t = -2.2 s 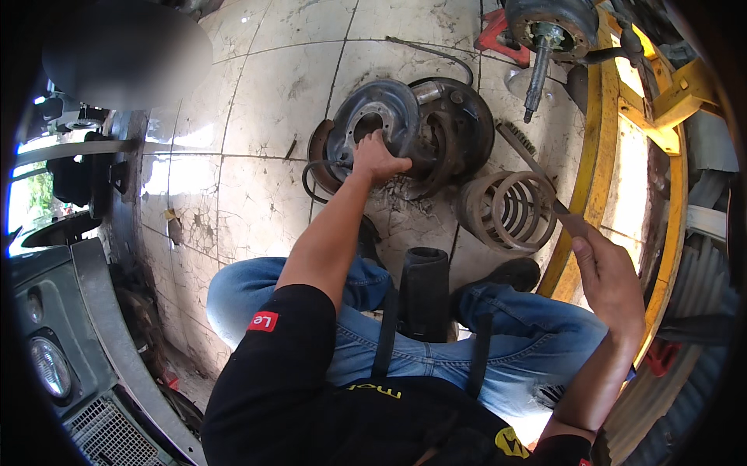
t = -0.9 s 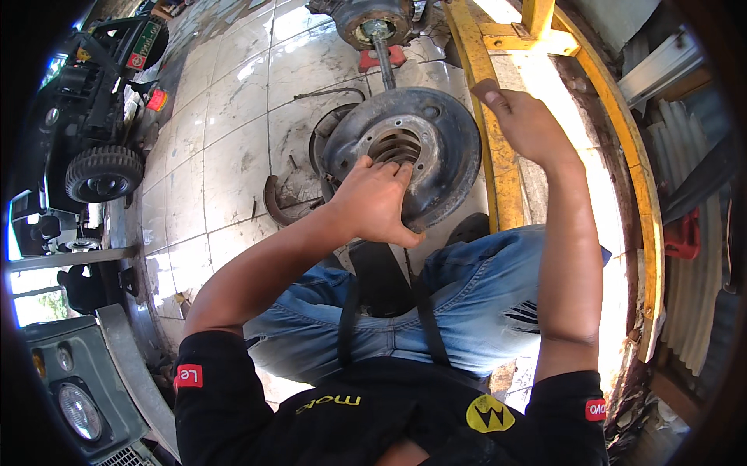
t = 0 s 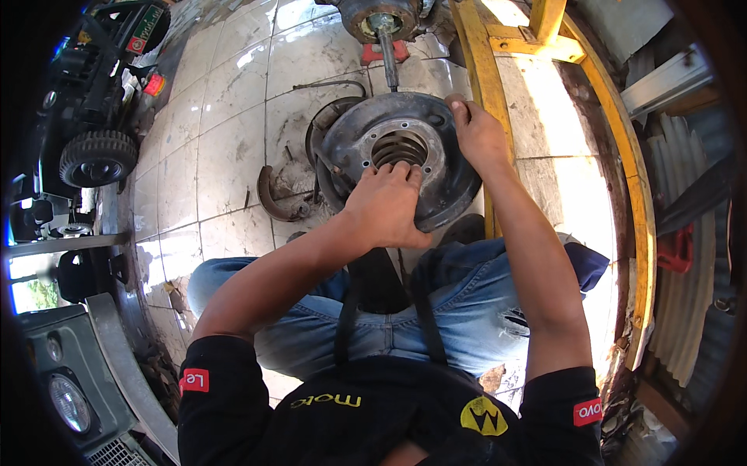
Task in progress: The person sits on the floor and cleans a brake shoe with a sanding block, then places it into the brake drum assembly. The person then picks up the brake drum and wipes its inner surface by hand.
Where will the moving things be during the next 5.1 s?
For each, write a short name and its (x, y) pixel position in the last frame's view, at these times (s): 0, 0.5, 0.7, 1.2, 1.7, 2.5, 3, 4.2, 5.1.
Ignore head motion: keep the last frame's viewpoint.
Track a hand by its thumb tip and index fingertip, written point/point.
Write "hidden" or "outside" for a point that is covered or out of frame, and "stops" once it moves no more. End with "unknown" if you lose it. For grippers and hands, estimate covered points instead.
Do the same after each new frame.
brown piece of sandpaper: (456, 103) (458, 107) (461, 109) (430, 125) (386, 146) (415, 184) (422, 173) (434, 138) (431, 133)
left hand: (420, 233)/(411, 166) (390, 217)/(383, 180) (308, 170)/(310, 170) (329, 169)/(345, 168) (324, 163)/(360, 151) (322, 162)/(355, 150) (318, 160)/(351, 150) (320, 159)/(348, 151) (329, 161)/(355, 154)
right hand: (455, 102)/(462, 106) (458, 109)/(464, 112) (461, 111)/(469, 114) (428, 147)/(427, 127) (372, 209)/(383, 158) (404, 236)/(414, 180) (403, 224)/(419, 173) (407, 193)/(428, 150) (413, 173)/(433, 138)

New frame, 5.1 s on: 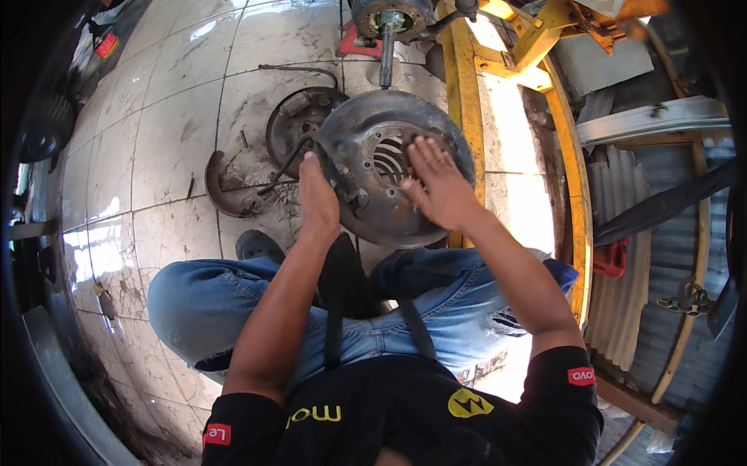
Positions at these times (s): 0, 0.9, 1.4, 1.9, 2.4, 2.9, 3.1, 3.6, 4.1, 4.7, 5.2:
brown piece of sandpaper: (423, 142) (377, 136) (381, 136) (389, 140) (371, 144) (382, 132) (406, 118) (410, 124) (385, 140) (391, 128) (374, 144)
right hand: (403, 180)/(419, 146) (371, 161)/(378, 124) (381, 156)/(394, 121) (385, 170)/(399, 131) (371, 166)/(379, 131) (379, 154)/(384, 126) (386, 138)/(398, 113) (386, 153)/(405, 122) (381, 166)/(395, 128) (375, 164)/(385, 128) (365, 175)/(377, 135)

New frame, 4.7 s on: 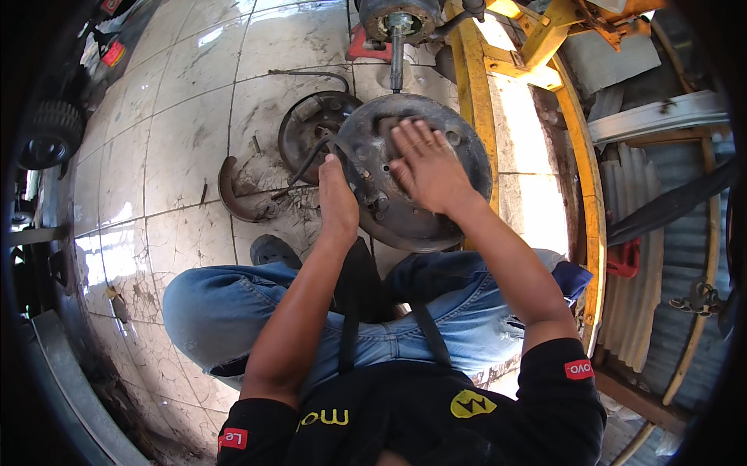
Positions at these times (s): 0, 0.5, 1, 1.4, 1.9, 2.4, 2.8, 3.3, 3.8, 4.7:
brown piece of sandpaper: (404, 132) (387, 149) (406, 135) (389, 138) (411, 127) (418, 120) (404, 130) (417, 118) (396, 136) (389, 142)
right hand: (389, 168)/(398, 132) (379, 180)/(390, 140) (387, 169)/(402, 133) (386, 170)/(401, 131) (394, 158)/(408, 127) (396, 152)/(410, 120) (392, 156)/(405, 127) (398, 150)/(410, 120) (395, 164)/(413, 130) (395, 167)/(414, 131)

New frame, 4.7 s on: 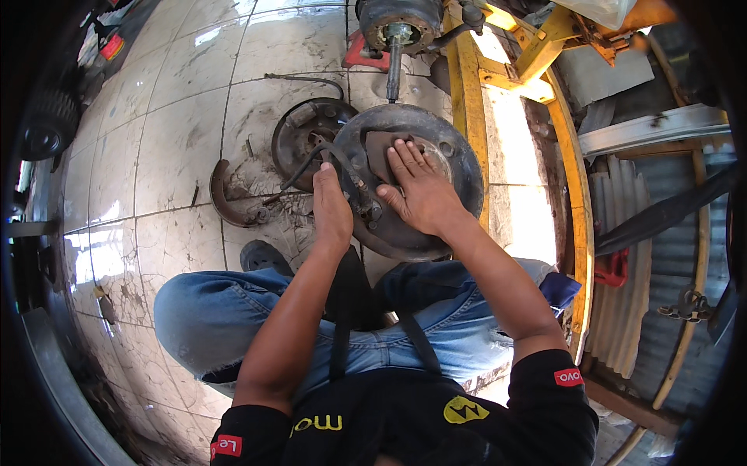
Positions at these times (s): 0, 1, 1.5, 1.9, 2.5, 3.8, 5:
brown piece of sandpaper: (386, 150) (408, 139) (428, 140) (439, 144) (397, 143) (397, 168) (397, 180)
left hand: (324, 163)/(346, 163) (323, 164)/(346, 163) (325, 164)/(346, 161) (326, 164)/(347, 162) (327, 162)/(347, 161) (329, 157)/(347, 158) (328, 139)/(351, 147)
right hand: (391, 176)/(411, 140) (397, 173)/(408, 141) (401, 168)/(420, 137) (401, 167)/(426, 136) (383, 185)/(392, 145) (396, 197)/(388, 166) (384, 230)/(389, 178)

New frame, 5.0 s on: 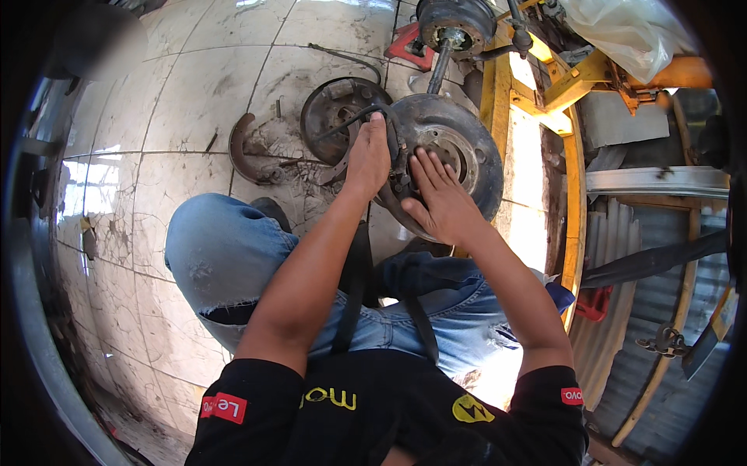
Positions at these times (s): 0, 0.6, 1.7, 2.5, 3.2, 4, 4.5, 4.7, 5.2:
round metal brake backing plate with hose: (438, 164) (438, 163) (440, 166) (441, 170) (444, 166) (444, 167) stops
brown piece of sandpaper: (427, 167) (434, 173) (433, 172) (435, 171) (436, 173) (434, 160) (439, 180) (437, 177) (446, 174)
left hand: (372, 113)/(386, 128) (377, 112)/(387, 129) (388, 114)/(390, 129) (398, 116)/(398, 128) (393, 118)/(390, 128) (385, 124)/(381, 130) (400, 119)/(396, 130) stops
right hand: (406, 210)/(419, 164) (412, 227)/(421, 176) (412, 224)/(423, 174) (417, 221)/(428, 175) (411, 223)/(423, 178) (407, 223)/(418, 179) (421, 238)/(427, 201) (426, 201)/(430, 174) (423, 211)/(432, 175)

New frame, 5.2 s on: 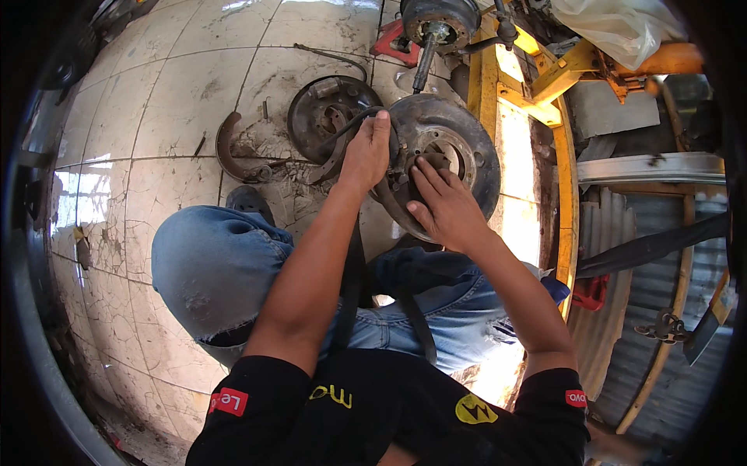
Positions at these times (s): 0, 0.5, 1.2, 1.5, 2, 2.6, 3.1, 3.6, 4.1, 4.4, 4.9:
brown piece of sandpaper: (433, 167) (436, 172) (468, 181) (452, 187) (457, 185) (438, 192) (442, 187) (458, 170) (465, 168) (467, 174) (475, 164)
right hand: (411, 204)/(419, 169) (408, 219)/(422, 173) (431, 218)/(457, 182) (425, 225)/(450, 187) (432, 222)/(454, 186) (428, 231)/(445, 191) (428, 230)/(444, 190) (435, 206)/(455, 174) (440, 199)/(457, 174) (441, 207)/(458, 180) (449, 182)/(465, 157)

